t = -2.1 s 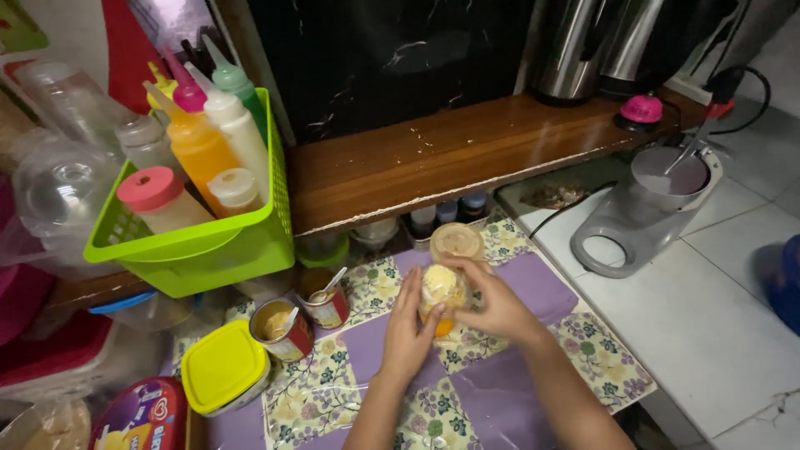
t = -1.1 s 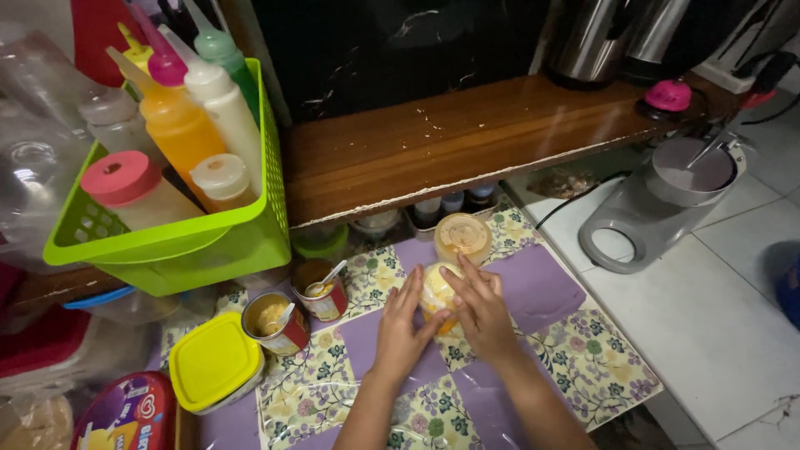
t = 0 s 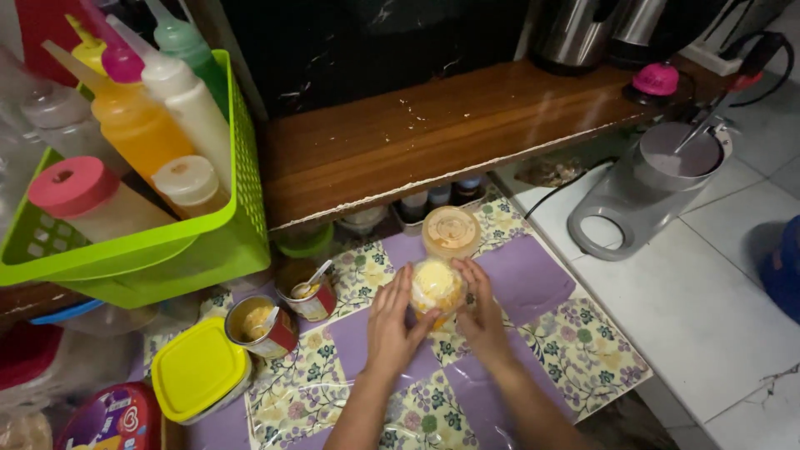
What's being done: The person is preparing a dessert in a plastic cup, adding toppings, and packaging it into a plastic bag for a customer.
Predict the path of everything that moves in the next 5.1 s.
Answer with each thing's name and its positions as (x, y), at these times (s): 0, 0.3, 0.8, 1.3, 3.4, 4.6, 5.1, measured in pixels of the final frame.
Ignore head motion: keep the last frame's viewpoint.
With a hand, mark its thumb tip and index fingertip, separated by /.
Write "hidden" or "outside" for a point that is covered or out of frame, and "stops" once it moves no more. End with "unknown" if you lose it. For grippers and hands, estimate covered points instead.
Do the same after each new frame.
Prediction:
plastic cup of orange dessert with yellow topping: (436, 295) (436, 295) (410, 308) (397, 303) stops
clear plastic dome lid: (436, 284) (437, 285) (410, 300) (396, 294) stops
left hand: (441, 310)/(406, 264) (440, 308)/(405, 264) (426, 328)/(381, 289) (497, 392)/(496, 367) unknown
right hand: (462, 309)/(470, 256) (460, 306)/(468, 259) (431, 323)/(442, 279) (508, 335)/(486, 334) (791, 19)/outside outside outside

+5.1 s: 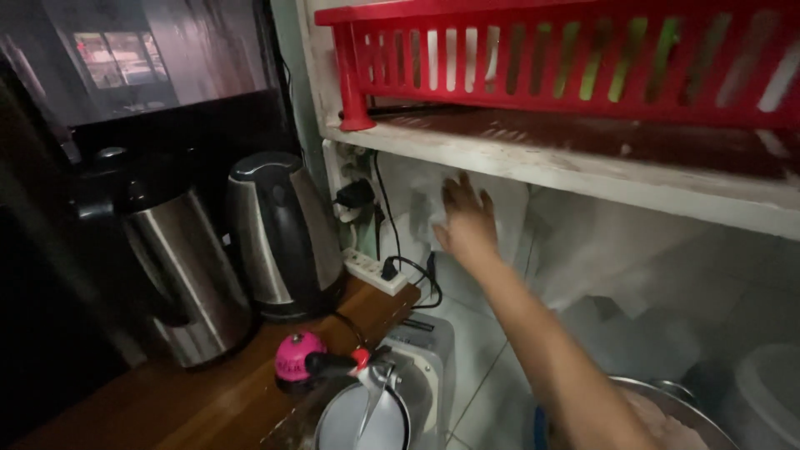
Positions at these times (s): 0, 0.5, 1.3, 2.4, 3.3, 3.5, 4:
translucent plastic bag: (452, 244) outside hidden hidden hidden hidden hidden
right hand: (437, 226)/(445, 192) outside unknown

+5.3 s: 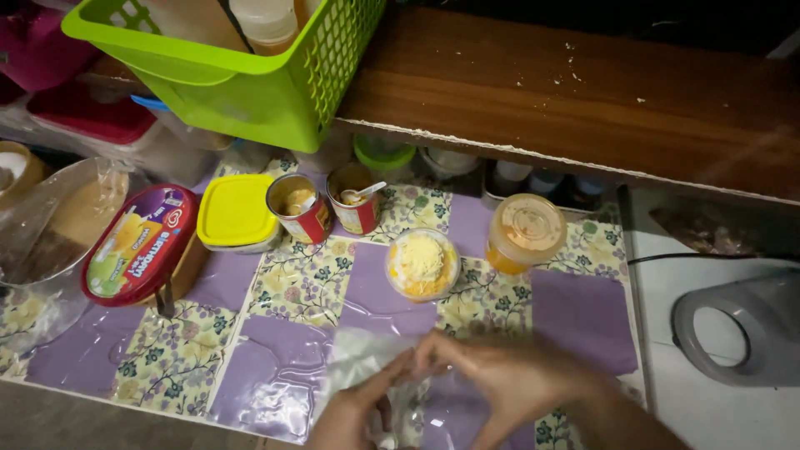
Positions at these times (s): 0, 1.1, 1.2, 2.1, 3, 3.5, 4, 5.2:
clear plastic dome lid: (425, 394) (421, 395) (420, 396) (421, 393) (420, 394) (418, 393) (414, 387) (280, 420)
translucent plastic bag: (362, 373) (353, 370) (352, 371) (353, 370) (351, 371) (351, 370) (349, 365) (242, 438)
left hand: (398, 417)/(407, 356) (438, 443)/(418, 360) (438, 445)/(417, 361) (439, 445)/(417, 360) (435, 442)/(417, 359) (435, 441)/(415, 358) (425, 436)/(403, 350) outside/(255, 385)
right hand: outside/(430, 370) (453, 269)/(460, 265) (448, 272)/(459, 269) (448, 269)/(458, 264) (452, 268)/(457, 266) (460, 260)/(464, 257) (487, 271)/(464, 281) (387, 345)/(362, 307)

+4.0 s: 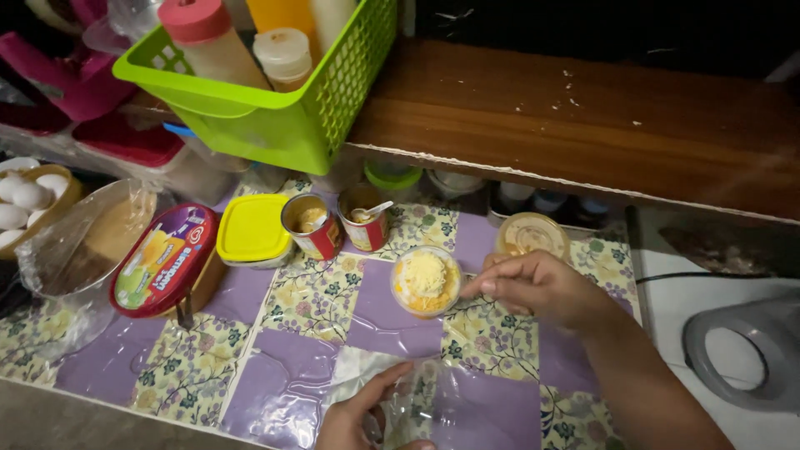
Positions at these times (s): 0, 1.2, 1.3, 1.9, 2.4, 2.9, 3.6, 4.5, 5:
clear plastic dome lid: (419, 402) (289, 430) (273, 434) (282, 422) (302, 398) (307, 384) (339, 356) (325, 347) (338, 337)
translucent plastic bag: (356, 379) (252, 448) outside outside (263, 429) (267, 415) (292, 365) (301, 355) (304, 343)
left hand: outside/(409, 365) outside/(266, 396) outside/(235, 403) outside/(253, 394) (319, 442)/(275, 371) (322, 425)/(281, 356) (354, 391)/(314, 326) (346, 377)/(296, 326) (356, 366)/(308, 316)
right hand: (490, 289)/(469, 298) (394, 361)/(370, 323) (368, 376)/(373, 314) (457, 390)/(435, 365) (476, 361)/(489, 366) (496, 395)/(461, 361) (518, 342)/(487, 321) (397, 322)/(452, 252) (412, 331)/(449, 242)

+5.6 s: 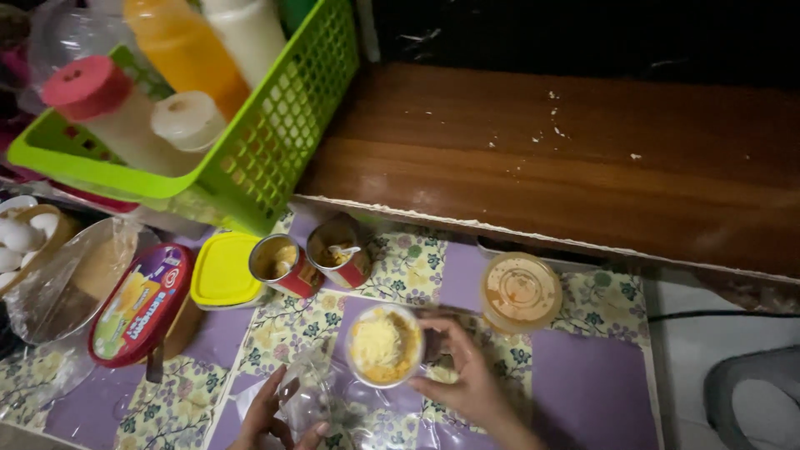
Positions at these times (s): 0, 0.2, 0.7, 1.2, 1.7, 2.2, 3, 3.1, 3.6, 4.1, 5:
clear plastic dome lid: (308, 394) (309, 395) (306, 397) (305, 399) (306, 401) (317, 373) (383, 351) (385, 349) (380, 344) (382, 339) (387, 340)
translucent plastic bag: (276, 400) (275, 399) (272, 402) (270, 409) (268, 410) (248, 406) (266, 365) (269, 365) (276, 376) (280, 370) (288, 370)
left hand: (324, 430)/(278, 373) (323, 431)/(280, 376) (322, 434)/(276, 379) (323, 436)/(275, 379) (324, 437)/(275, 381) (349, 412)/(289, 344) (390, 384)/(378, 307) (392, 384)/(379, 306) (393, 389)/(352, 306) (391, 382)/(353, 302) (385, 378)/(360, 306)
right hand: (411, 385)/(421, 327) (391, 393)/(413, 357) (416, 385)/(421, 332) (408, 411)/(416, 337) (416, 354)/(426, 360) (470, 408)/(458, 397) (456, 426)/(459, 404) (464, 399)/(467, 376) (420, 365)/(445, 316) (426, 356)/(444, 292) (420, 355)/(411, 290)

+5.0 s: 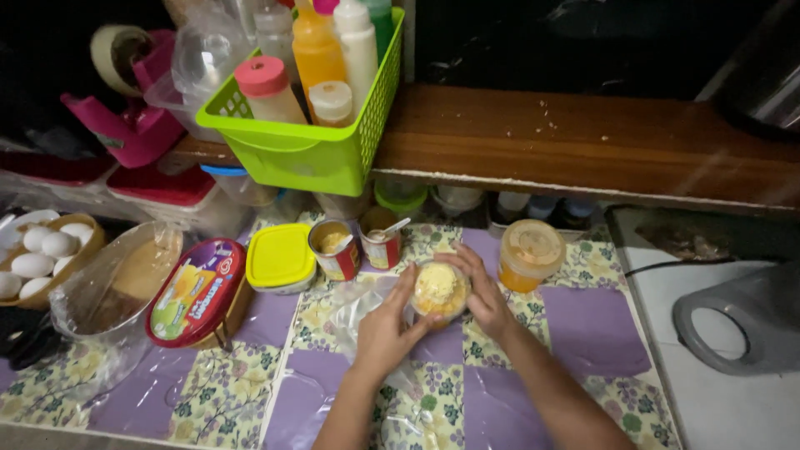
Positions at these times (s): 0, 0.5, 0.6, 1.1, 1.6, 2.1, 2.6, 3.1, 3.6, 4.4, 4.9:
plastic cup of orange dessert with yellow topping: (439, 294) (433, 295) (433, 295) (433, 295) (433, 295) (433, 295) (433, 295) (430, 291) (408, 330) (402, 316) (399, 315)
clear plastic dome lid: (440, 288) (434, 287) (434, 287) (434, 287) (434, 287) (434, 287) (434, 287) (432, 279) (431, 315) (412, 296) (401, 306)
translucent plastic bag: (356, 323) (344, 327) (356, 337) (325, 375) (352, 392) (367, 390) (333, 408) (330, 414) (354, 423) (358, 388) (379, 365)
left hand: (441, 317)/(412, 266) (415, 320)/(367, 263) (365, 320)/(335, 282) (317, 345)/(293, 316) (340, 388)/(321, 334) (350, 408)/(341, 358) (353, 411)/(344, 371) (345, 359)/(339, 351) (338, 338)/(353, 338) (383, 361)/(356, 318) (401, 363)/(375, 313)
right hand: (464, 301)/(456, 245) (485, 302)/(486, 273) (495, 327)/(481, 324) (449, 404)/(438, 386) (411, 404)/(406, 378) (412, 377)/(418, 339) (404, 381)/(403, 352) (417, 306)/(444, 256) (406, 357)/(449, 286) (383, 345)/(426, 255) (386, 356)/(408, 268)

